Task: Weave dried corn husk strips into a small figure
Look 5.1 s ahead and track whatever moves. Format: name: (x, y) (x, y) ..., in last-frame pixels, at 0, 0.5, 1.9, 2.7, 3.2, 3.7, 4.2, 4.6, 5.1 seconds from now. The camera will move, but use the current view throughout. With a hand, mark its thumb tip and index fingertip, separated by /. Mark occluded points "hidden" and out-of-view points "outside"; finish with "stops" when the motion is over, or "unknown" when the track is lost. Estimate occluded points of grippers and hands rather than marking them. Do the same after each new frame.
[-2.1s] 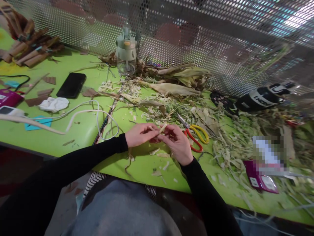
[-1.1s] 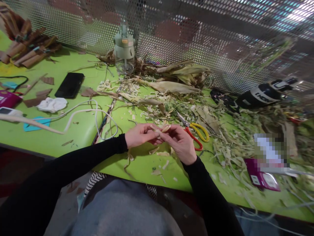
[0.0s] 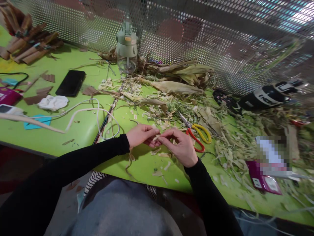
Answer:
small woven corn husk figure: (156, 138) (157, 135) (163, 142) (160, 143) (161, 144) (162, 144) (161, 141) stops
left hand: (163, 130)/(160, 138) (162, 141)/(159, 139) (166, 144)/(162, 144) (163, 142)/(163, 145) (162, 150)/(164, 145) (163, 150)/(164, 144) (162, 144)/(163, 140) (158, 143)/(161, 141) (158, 143)/(162, 139)
right hand: (159, 137)/(161, 138) (160, 136)/(162, 136) (165, 135)/(161, 136) (163, 141)/(163, 142) (165, 143)/(165, 144) (167, 145)/(165, 145) (165, 142)/(162, 141) (163, 142)/(158, 141) (163, 142)/(159, 142)

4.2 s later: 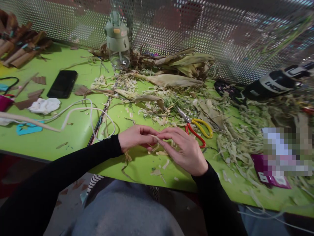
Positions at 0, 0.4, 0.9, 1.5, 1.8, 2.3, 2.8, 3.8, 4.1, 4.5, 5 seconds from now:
left hand: (158, 142)/(160, 138) (154, 141)/(157, 139) (154, 141)/(158, 136) (157, 136)/(157, 129) (158, 137)/(158, 130) (161, 138)/(156, 132) (161, 141)/(158, 135) (162, 139)/(159, 134) (162, 137)/(157, 134) (163, 139)/(157, 137) (156, 139)/(156, 138)
right hand: (161, 140)/(158, 138) (159, 140)/(153, 139) (159, 140)/(155, 140) (161, 135)/(158, 135) (163, 137)/(158, 137) (164, 137)/(161, 138) (162, 136)/(161, 137) (163, 138)/(165, 132) (163, 135)/(168, 131) (163, 136)/(166, 131) (160, 139)/(159, 137)

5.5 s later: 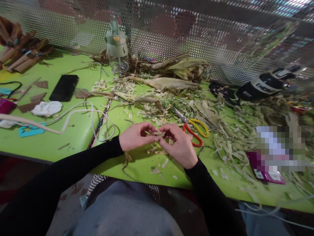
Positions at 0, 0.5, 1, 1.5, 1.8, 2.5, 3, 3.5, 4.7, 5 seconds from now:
left hand: (158, 138)/(154, 133) (158, 134)/(153, 134) (159, 138)/(152, 137) (159, 141)/(152, 140) (157, 135)/(149, 133) (156, 143)/(156, 138) (153, 129)/(158, 125) (158, 140)/(162, 132) (158, 135)/(157, 129) (160, 144)/(157, 136)
right hand: (160, 136)/(159, 132) (163, 132)/(160, 129) (164, 132)/(163, 133) (166, 130)/(167, 134) (160, 136)/(162, 141) (160, 144)/(163, 151) (157, 136)/(157, 137) (160, 138)/(157, 140) (159, 137)/(159, 139) (158, 138)/(162, 147)

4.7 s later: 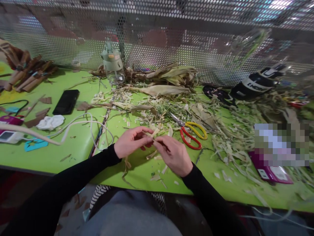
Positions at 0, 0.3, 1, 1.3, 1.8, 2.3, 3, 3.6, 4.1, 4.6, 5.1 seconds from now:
small woven corn husk figure: (154, 135) (153, 139) (151, 146) (154, 145) (154, 134) (153, 136) (154, 144) (150, 148) (152, 136) (151, 144) (151, 133)
left hand: (154, 140)/(153, 134) (156, 148)/(153, 141) (155, 152)/(153, 147) (159, 148)/(156, 147) (154, 139)/(153, 133) (155, 138)/(153, 136) (154, 144)/(154, 145) (150, 156)/(148, 153) (153, 140)/(154, 135) (153, 152)/(152, 147) (153, 137)/(153, 131)
right hand: (155, 142)/(155, 144) (154, 143)/(158, 151) (156, 141)/(161, 150) (161, 137)/(166, 148) (154, 141)/(156, 150) (157, 142)/(161, 150) (158, 145)/(162, 152) (153, 149)/(161, 158) (153, 142)/(157, 150) (157, 146)/(163, 157) (151, 140)/(154, 149)

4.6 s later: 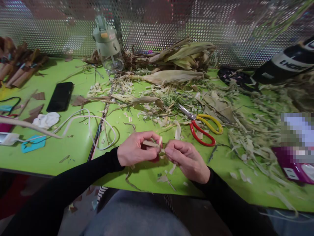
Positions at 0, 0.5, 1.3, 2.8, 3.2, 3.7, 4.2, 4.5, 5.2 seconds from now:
small woven corn husk figure: (157, 144) (157, 132) (159, 135) (161, 135) (161, 145) (162, 135) (160, 145) (159, 151) (156, 133)
left hand: (160, 154)/(159, 147) (159, 136)/(160, 128) (162, 139)/(159, 134) (163, 140)/(161, 132) (165, 153)/(164, 143) (163, 142)/(162, 132) (160, 151)/(159, 140) (162, 159)/(159, 146) (157, 140)/(158, 133)
right hand: (165, 147)/(172, 160) (158, 140)/(160, 149) (160, 141)/(160, 148) (165, 129)/(163, 128) (169, 138)/(169, 143) (172, 130)/(168, 137) (164, 141)/(165, 147) (165, 142)/(166, 149) (159, 141)/(166, 152)

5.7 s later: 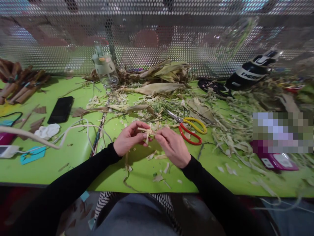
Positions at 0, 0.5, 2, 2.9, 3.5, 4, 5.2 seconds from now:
small woven corn husk figure: (148, 132) (147, 139) (148, 135) (150, 132) (137, 122) (135, 121) (145, 133)
left hand: (148, 135)/(147, 129) (151, 144)/(149, 137) (151, 139)/(149, 134) (150, 131)/(149, 134) (139, 122)/(139, 120) (136, 122)/(137, 122) (145, 133)/(144, 138)
right hand: (157, 134)/(157, 139) (153, 144)/(161, 155) (151, 132)/(157, 142) (183, 114)/(183, 117) (195, 111)/(193, 112) (168, 126)/(169, 126) (153, 104)/(154, 102)

